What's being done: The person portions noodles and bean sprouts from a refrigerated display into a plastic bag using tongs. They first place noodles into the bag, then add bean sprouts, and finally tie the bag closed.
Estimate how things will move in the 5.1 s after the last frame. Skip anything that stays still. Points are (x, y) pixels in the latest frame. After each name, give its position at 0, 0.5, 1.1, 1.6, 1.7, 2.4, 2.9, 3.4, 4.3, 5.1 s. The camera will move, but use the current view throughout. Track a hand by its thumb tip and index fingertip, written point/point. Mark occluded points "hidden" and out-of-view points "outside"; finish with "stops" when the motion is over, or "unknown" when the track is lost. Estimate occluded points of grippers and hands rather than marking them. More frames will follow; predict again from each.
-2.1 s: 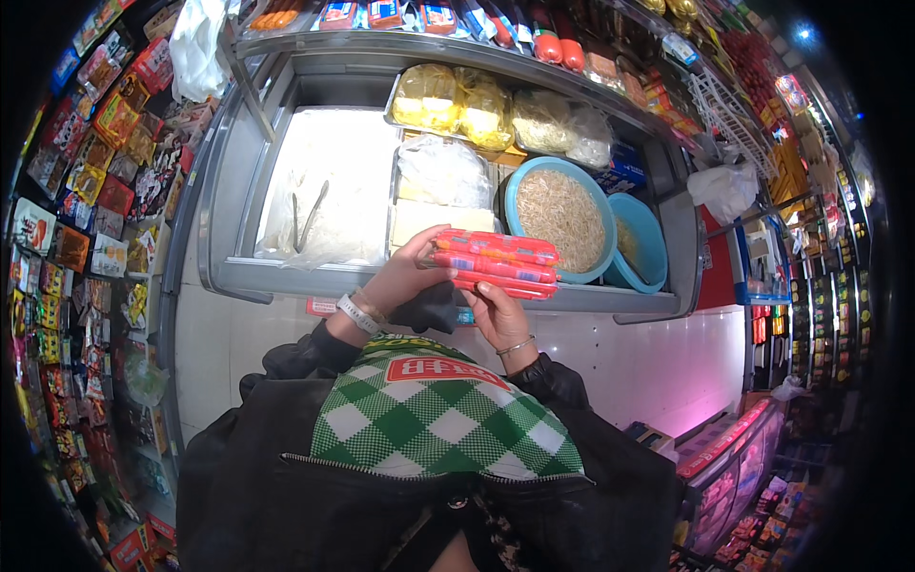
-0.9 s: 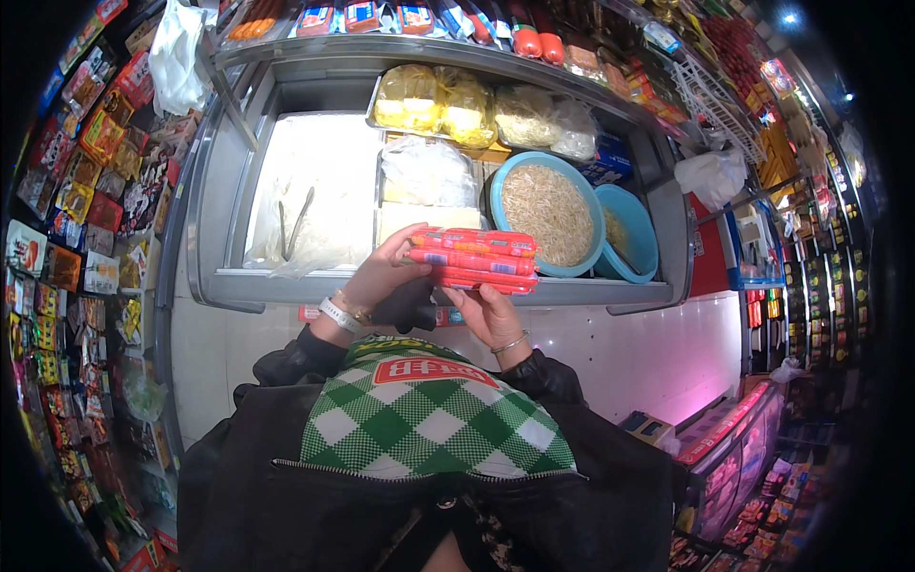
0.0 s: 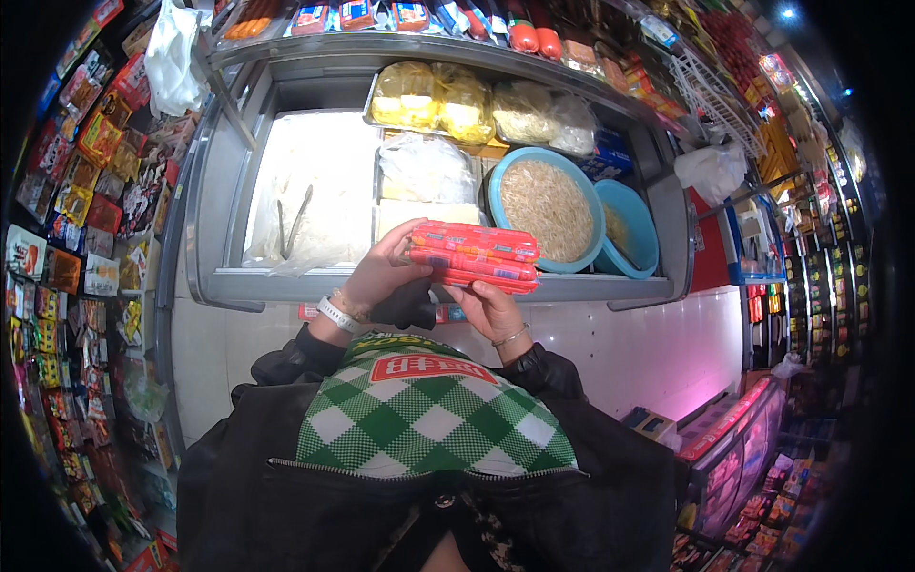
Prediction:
red bundle of sausages: (475, 256) (473, 256) (473, 256) (472, 258) (472, 258) (472, 260) (469, 259) (470, 259) (414, 238) (355, 236)
dark cloth with blue trim: (405, 305) (405, 304) (404, 303) (404, 305) (404, 306) (405, 308) (404, 305) (406, 304) (367, 308) (326, 315)
left hand: (426, 272)/(429, 221) (429, 272)/(429, 222) (426, 274)/(428, 222) (424, 274)/(428, 224) (425, 272)/(428, 225) (426, 274)/(430, 227) (424, 270)/(426, 227) (427, 269)/(425, 227) (374, 265)/(394, 240) (317, 264)/(330, 243)
right hand: (475, 283)/(463, 248) (473, 284)/(463, 250) (469, 284)/(460, 251) (469, 286)/(461, 253) (469, 286)/(462, 254) (469, 287)/(462, 257) (468, 282)/(458, 258) (468, 282)/(454, 260) (424, 341)/(420, 344) (387, 375)/(384, 370)

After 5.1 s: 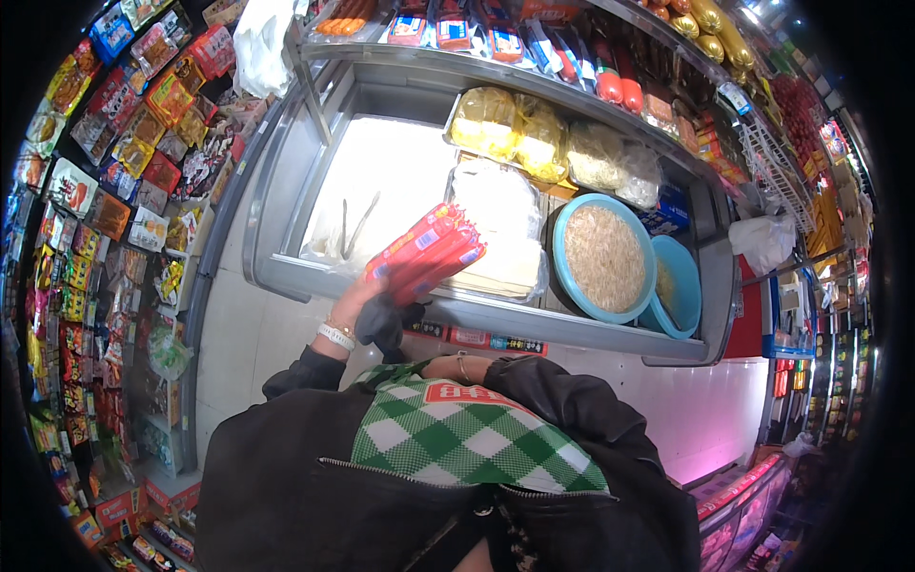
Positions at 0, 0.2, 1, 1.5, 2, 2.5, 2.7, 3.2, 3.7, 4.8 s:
red bundle of sausages: (426, 255) (423, 257) (424, 273) (417, 276) (404, 270) (434, 305) (462, 367) (504, 395) (508, 403) (501, 392)
dark cloth with blue trim: (383, 325) (381, 326) (382, 336) (376, 338) (359, 332) (369, 341) hidden hidden hidden hidden
black-framed eyeglasses: hidden hidden hidden hidden (466, 332) (485, 361) (505, 334) hidden hidden (544, 351)
left hand: (385, 274)/(399, 255) (382, 277)/(394, 260) (387, 291)/(398, 270) (381, 298)/(394, 275) (365, 290)/(378, 265) (391, 315)/(431, 291) (413, 354)/(449, 334) (461, 393)/(487, 363) (466, 396)/(493, 373) (451, 388)/(479, 363)

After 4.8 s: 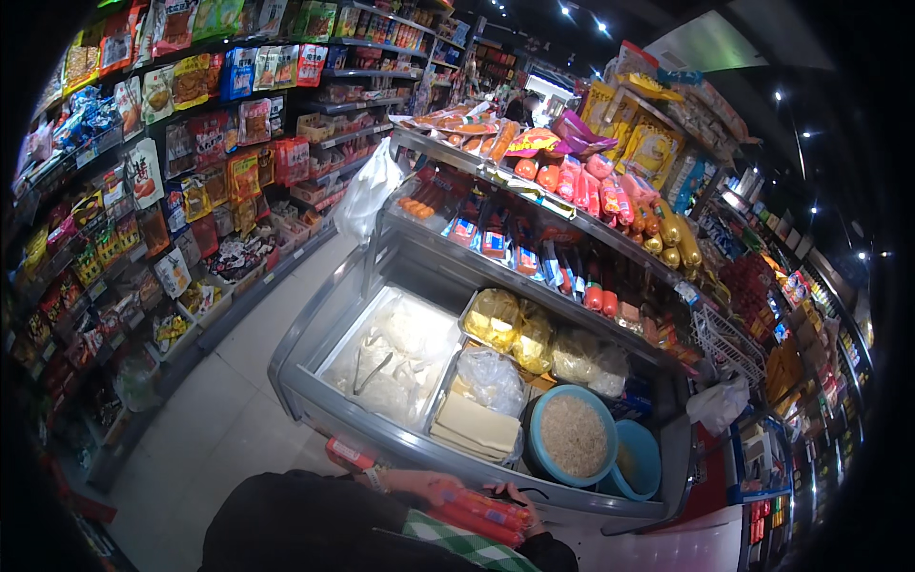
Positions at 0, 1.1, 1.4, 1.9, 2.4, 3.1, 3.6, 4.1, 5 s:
red bundle of sausages: (480, 516) (453, 522) (459, 511) (457, 514) (465, 517) (466, 516) (469, 498) (479, 455) (483, 454)
dark cloth with blue trim: hidden hidden hidden (388, 502) (389, 504) (390, 504) (397, 499) (404, 475) (409, 476)
black-framed eyeglasses: (518, 493) (500, 501) (551, 505) (542, 516) (570, 531) (643, 552) hidden hidden hidden
left hand: (439, 506)/(464, 493) (419, 503)/(443, 485) (416, 504)/(444, 494) (422, 502)/(444, 489) (425, 506)/(451, 486) (429, 503)/(451, 485) (432, 490)/(452, 473) (438, 451)/(461, 441) (448, 449)/(458, 439)
right hand: (510, 484)/(501, 493) (561, 519)/(562, 503) (631, 515)/(598, 503) (626, 522)/(597, 509) (645, 560)/(635, 524) (665, 570)/(651, 554) outside/(730, 552) outside/(741, 522) (531, 442)/(525, 423)

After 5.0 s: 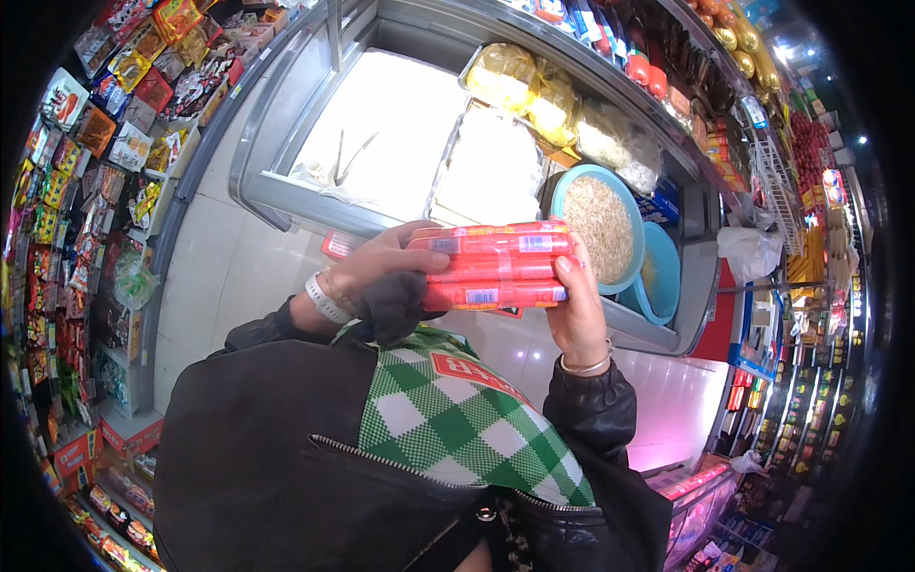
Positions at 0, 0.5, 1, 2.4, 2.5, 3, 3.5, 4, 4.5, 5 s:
red bundle of sausages: (493, 266) (491, 270) (485, 271) (496, 254) (507, 257) (579, 308) (662, 368) (739, 329) (809, 233) (820, 147)
dark cloth with blue trim: (393, 305) (387, 310) (383, 312) (392, 288) (405, 290) (515, 363) (620, 425) (620, 357) (606, 336) (606, 348)
left hand: (444, 262)/(458, 241) (442, 275)/(451, 228) (438, 278)/(446, 231) (441, 243)/(471, 226) (451, 245)/(483, 226) (560, 332)/(562, 334) (651, 402)/(658, 382) (642, 317)/(644, 330) (625, 302)/(627, 301) (611, 317)/(606, 316)
right hand: (564, 256)/(553, 221) (557, 284)/(559, 224) (548, 296)/(557, 227) (565, 299)/(561, 240) (514, 297)/(526, 248) (592, 347)/(605, 315) (677, 411)/(680, 396) (745, 368)/(774, 357) (815, 279)/(840, 268) (830, 196)/(849, 185)

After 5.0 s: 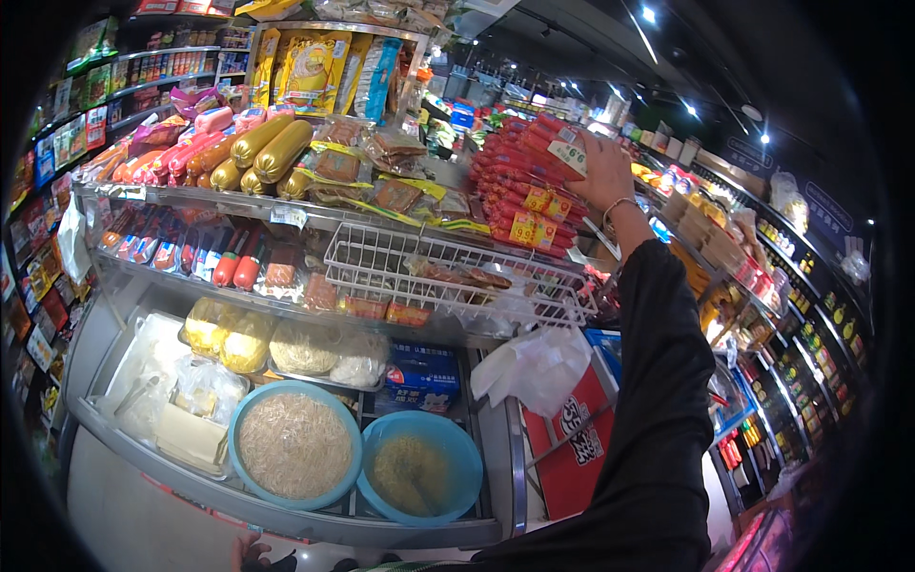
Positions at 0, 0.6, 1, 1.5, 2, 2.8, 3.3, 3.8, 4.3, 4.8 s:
red bundle of sausages: (558, 150) (533, 154) (526, 150) (526, 150) hidden hidden hidden hidden hidden hidden
dark cloth with blue trim: (262, 557) outside outside outside outside (166, 487) (147, 467) (138, 464) stops
left hand: (230, 521)/(253, 525) (255, 528)/(276, 532) (253, 554)/(282, 551) outside unknown
right hand: (575, 185)/(584, 132) (547, 183)/(557, 136) (411, 424)/(401, 370) outside outside (173, 468)/(168, 462) (143, 456)/(145, 430) unknown

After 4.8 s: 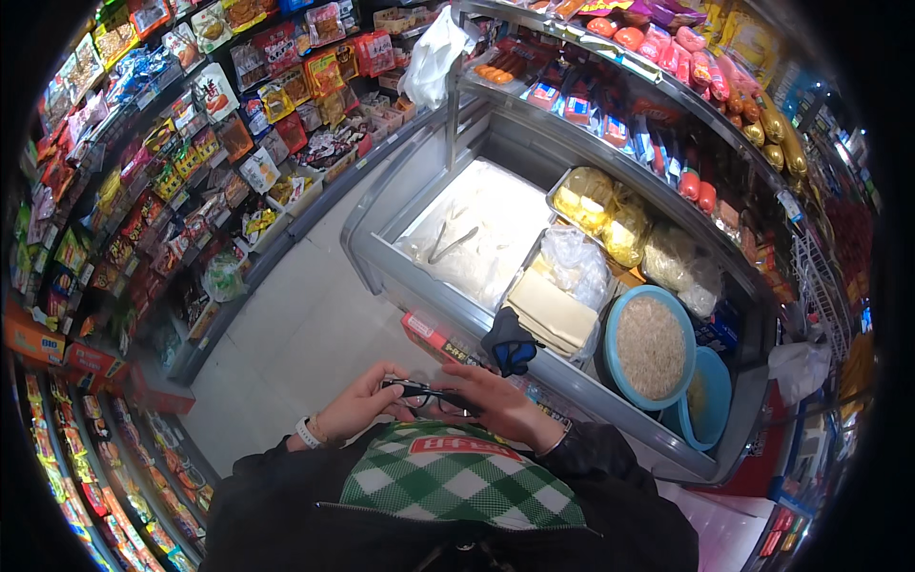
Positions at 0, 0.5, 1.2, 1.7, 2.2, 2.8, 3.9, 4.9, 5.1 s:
black-framed eyeglasses: (427, 395) (382, 425) (406, 401) hidden hidden hidden hidden hidden hidden
thin clear plastic bag: hidden hidden hidden hidden hidden hidden (452, 69) (444, 134) (429, 155)
left hand: (398, 391)/(408, 382) (365, 435)/(379, 433) (390, 409)/(399, 407) (386, 405)/(389, 401) (359, 381)/(369, 383) (339, 302)/(347, 311) (333, 249)/(331, 266) (351, 229)/(353, 238) (384, 202)/(393, 199)
right hand: (463, 393)/(445, 381) (404, 424)/(403, 421) (417, 398)/(425, 392) (378, 378)/(382, 372) (213, 186)/(171, 189) (300, 143)/(294, 146) (449, 93)/(452, 101) (428, 157)/(438, 162) (390, 203)/(395, 206)

